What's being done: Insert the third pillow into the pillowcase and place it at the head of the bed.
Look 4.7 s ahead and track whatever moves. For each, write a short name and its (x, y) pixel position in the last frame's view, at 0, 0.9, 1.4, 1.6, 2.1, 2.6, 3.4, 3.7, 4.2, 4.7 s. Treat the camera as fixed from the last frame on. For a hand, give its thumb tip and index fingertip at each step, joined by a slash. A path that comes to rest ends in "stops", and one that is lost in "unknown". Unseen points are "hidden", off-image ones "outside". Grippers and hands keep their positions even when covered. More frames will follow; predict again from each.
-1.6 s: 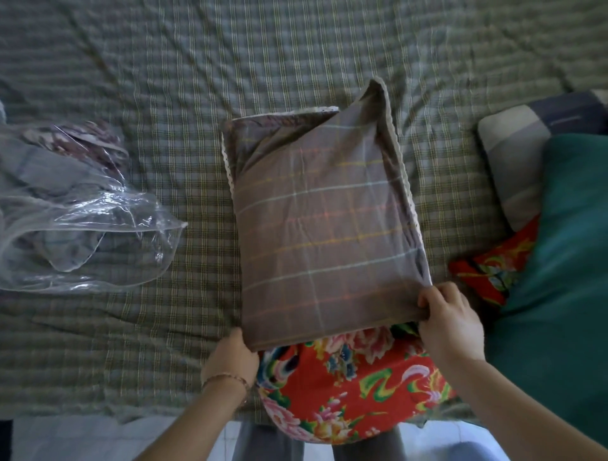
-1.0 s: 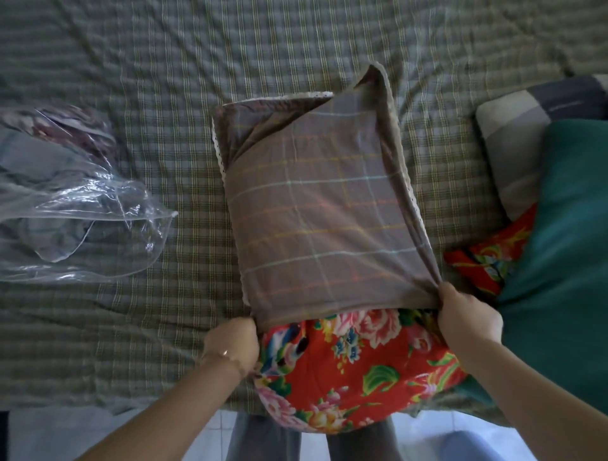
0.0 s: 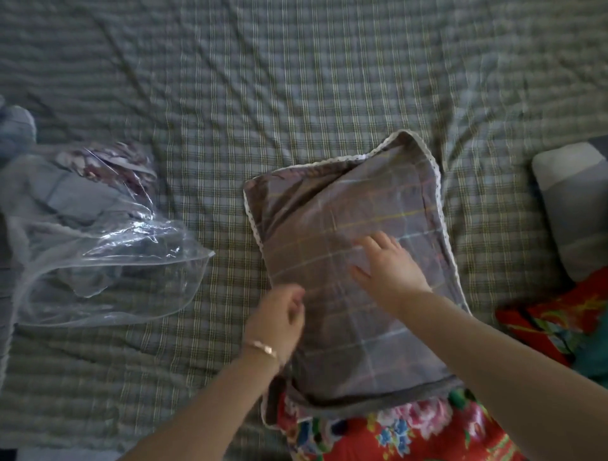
brown plaid pillowcase with lace trim: (353, 280) (351, 277) (347, 281) (350, 276) (363, 270) (373, 262) (348, 257) (334, 261) (341, 256) (340, 264)
red floral pillow: (399, 432) (399, 432) (399, 432) (399, 432) (399, 432) (399, 432) (368, 428) (380, 443) (393, 430) (379, 439)
left hand: (303, 297)/(305, 284) (302, 284)/(286, 289) (259, 264)/(264, 261) (330, 208)/(321, 197) (312, 154)/(305, 157) (298, 335)/(299, 320) (302, 374)/(295, 374) (341, 444)/(317, 416) (321, 426)/(303, 418) (311, 408)/(309, 412)
right hand: (349, 260)/(351, 232) (357, 259)/(373, 257) (365, 264)/(378, 270) (403, 258)/(411, 249) (457, 304)/(458, 328) (367, 331)/(374, 323) (308, 351)/(314, 343) (302, 352)/(308, 354) (308, 342)/(324, 340) (317, 354)/(325, 357)

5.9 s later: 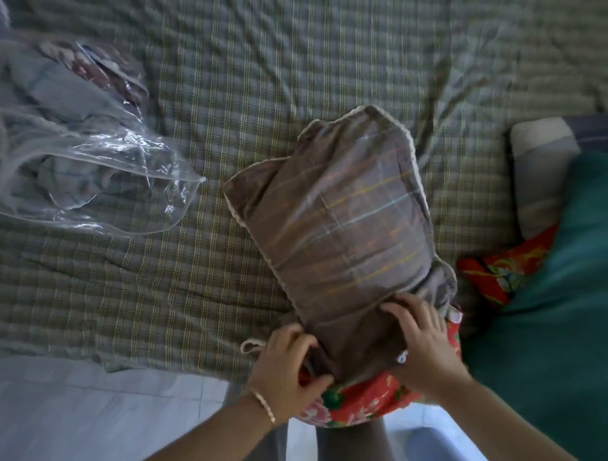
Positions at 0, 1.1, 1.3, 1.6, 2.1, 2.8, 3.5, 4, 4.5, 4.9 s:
brown plaid pillowcase with lace trim: (342, 238) (355, 244) (365, 228) (390, 241) (375, 333) (363, 321) (470, 352) (515, 30) (416, 114) (435, 126)
red floral pillow: (371, 394) (381, 389) (417, 395) outside outside hidden outside (559, 273) (460, 238) (465, 234)
left hand: (328, 374)/(316, 350) (306, 347)/(311, 353) (335, 336)/(345, 360) (359, 380)/(400, 446) (344, 453)/outside (283, 379)/(279, 350) (329, 440)/(312, 452) (283, 215)/(277, 196) (270, 320)/(286, 298) (394, 380)/(362, 370)
right hand: (383, 366)/(381, 310) (448, 352)/(440, 357) (461, 319)/(453, 345) outside/(488, 364) outside/(478, 403) outside outside outside (536, 159)/(538, 165) (521, 135)/(525, 104)

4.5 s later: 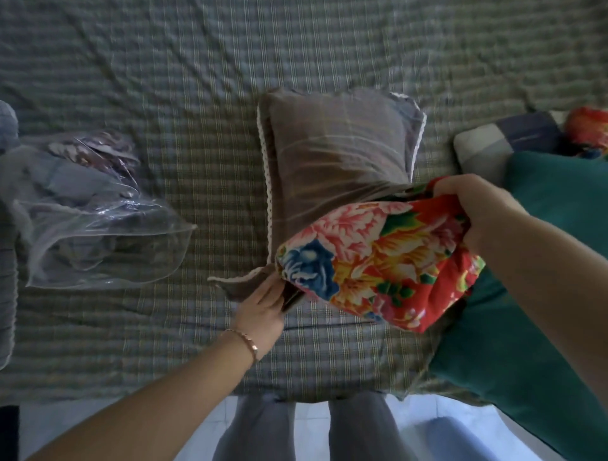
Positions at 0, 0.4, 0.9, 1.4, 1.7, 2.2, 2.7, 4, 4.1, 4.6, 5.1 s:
brown plaid pillowcase with lace trim: (337, 166) (340, 184) (340, 194) (333, 199) (329, 200) (318, 205) (336, 208) (349, 200) (347, 204) (346, 202) (350, 214)
red floral pillow: (385, 259) (380, 258) (340, 286) (346, 277) (341, 279) (323, 284) (361, 291) (361, 295) (352, 298) (386, 299) (368, 298)
left hand: (259, 346)/(269, 325) (347, 380)/(322, 376) (308, 358)/(310, 360) (249, 355)/(248, 355) (256, 347)/(249, 356) (267, 337)/(263, 350) (327, 316)/(318, 318) (410, 345)/(412, 343) (419, 339)/(415, 331) (352, 305)/(355, 292) (388, 348)/(379, 340)
right hand: (423, 192)/(429, 194) (403, 180)/(399, 159) (328, 266)/(333, 248) (291, 311)/(271, 284) (267, 318)/(263, 312) (286, 389)/(275, 378) (430, 375)/(415, 353) (438, 356)/(428, 358) (443, 355)/(437, 359) (442, 350)/(436, 343) (405, 341)/(409, 342)

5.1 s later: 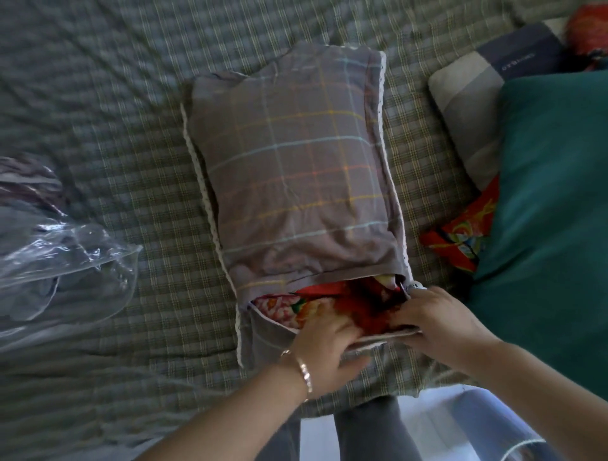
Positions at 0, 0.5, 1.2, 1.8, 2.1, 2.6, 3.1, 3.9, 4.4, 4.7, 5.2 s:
brown plaid pillowcase with lace trim: (299, 195) (294, 201) (286, 198) (281, 201) (283, 201) (277, 211) (280, 203) (293, 225) outside hidden hidden
red floral pillow: (328, 304) (272, 290) (272, 290) (272, 290) (272, 290) (272, 290) hidden hidden hidden hidden hidden
left hand: (370, 355)/(361, 343) (250, 278)/(243, 288) (227, 302)/(228, 304) (224, 304)/(228, 303) (224, 303)/(226, 304) (201, 308)/(206, 306) (317, 314)/(313, 310) (247, 290)/(239, 296) outside unknown
right hand: (391, 340)/(396, 340) (375, 252)/(374, 250) (237, 300)/(238, 289) (222, 297)/(230, 296) (234, 301)/(232, 297) (276, 306)/(263, 304) (363, 292)/(365, 298) (351, 273)/(371, 267) unknown

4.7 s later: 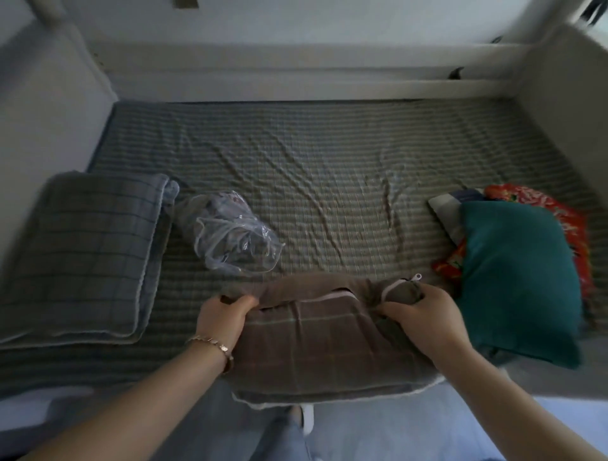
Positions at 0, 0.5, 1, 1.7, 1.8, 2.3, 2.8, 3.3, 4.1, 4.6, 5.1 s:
brown plaid pillowcase with lace trim: (331, 340) (77, 435) outside (38, 243) (50, 241) (26, 203) (40, 245) (41, 198) (57, 221) stops
left hand: (258, 288)/(257, 299) outside outside outside (7, 235)/(0, 241) outside outside outside (43, 225)/(42, 211) (52, 163)/(56, 150) (65, 182)/(69, 167)
right hand: (377, 300)/(387, 298) (131, 380)/(145, 373) outside (43, 198)/(86, 204) (63, 227)/(99, 236) (30, 151)/(66, 161) (70, 236)/(112, 239) (63, 156)/(79, 157) (43, 235)/(70, 222) (55, 160)/(67, 149) (85, 189)/(97, 178)

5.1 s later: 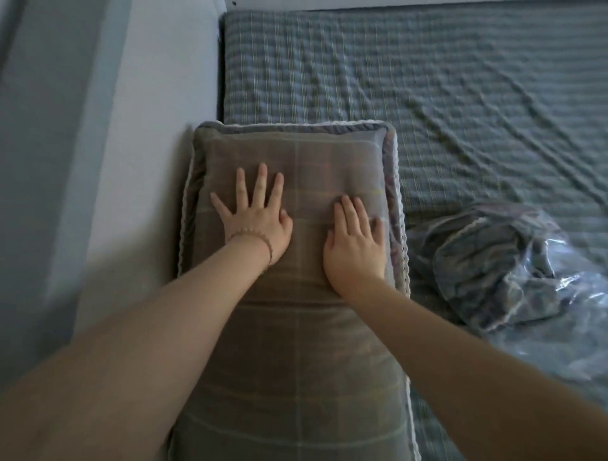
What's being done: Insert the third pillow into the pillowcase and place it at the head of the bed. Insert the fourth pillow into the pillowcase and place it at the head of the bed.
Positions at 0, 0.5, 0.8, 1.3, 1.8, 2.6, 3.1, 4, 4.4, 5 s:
gray pillowcase with blue checks: (499, 276) (499, 276) (499, 276) (499, 276) (530, 280) outside outside outside outside outside
clear plastic zip bag: (518, 285) (518, 285) (518, 285) (523, 284) (564, 291) (483, 288) stops
left hand: (285, 207)/(281, 173) (263, 429)/(241, 386) (425, 459)/(424, 415) outside outside outside outside outside outside outside
right hand: (332, 227)/(340, 198) (369, 418)/(378, 385) (475, 451)/(455, 435) outside (574, 324)/(561, 323) outside outside outside outside outside

